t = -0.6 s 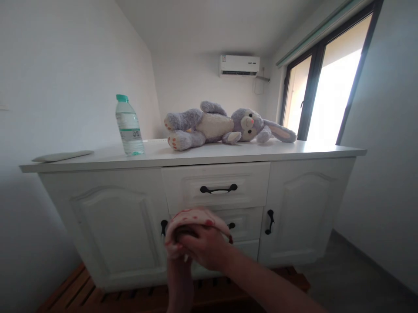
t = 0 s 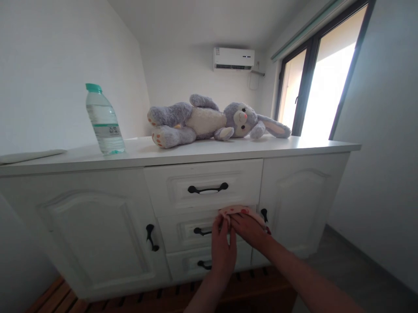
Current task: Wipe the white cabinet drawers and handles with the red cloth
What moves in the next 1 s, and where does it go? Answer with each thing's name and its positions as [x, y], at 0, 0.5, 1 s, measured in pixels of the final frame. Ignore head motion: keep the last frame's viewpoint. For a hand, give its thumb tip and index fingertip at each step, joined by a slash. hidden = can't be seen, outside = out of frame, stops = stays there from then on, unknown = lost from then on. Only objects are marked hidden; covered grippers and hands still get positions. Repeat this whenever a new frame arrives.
pink and red patterned cloth: [244, 217] [253, 241] [181, 245]
left hand: [230, 228]/[228, 215] [240, 262]/[237, 240] [168, 262]/[166, 246]

